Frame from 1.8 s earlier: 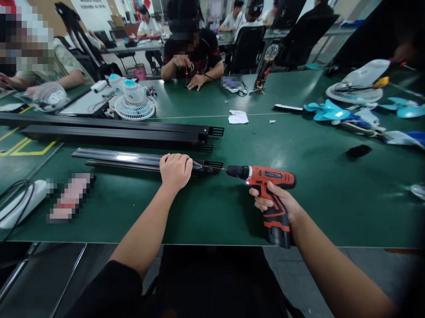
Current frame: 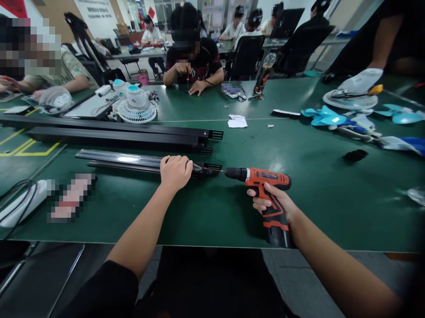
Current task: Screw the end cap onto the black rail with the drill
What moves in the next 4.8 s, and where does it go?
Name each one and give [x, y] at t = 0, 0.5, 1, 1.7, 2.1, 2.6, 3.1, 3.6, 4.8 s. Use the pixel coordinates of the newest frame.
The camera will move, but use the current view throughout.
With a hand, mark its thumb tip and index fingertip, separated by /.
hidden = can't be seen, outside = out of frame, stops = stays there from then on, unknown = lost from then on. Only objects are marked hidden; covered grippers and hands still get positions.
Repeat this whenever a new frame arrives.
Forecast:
left hand: [189, 161]/[189, 166] [190, 160]/[188, 166] [189, 160]/[189, 165] [190, 161]/[187, 167] [189, 161]/[190, 164] [191, 164]/[190, 161] [195, 167]/[190, 160] [194, 169]/[190, 161] [190, 162]/[190, 159]

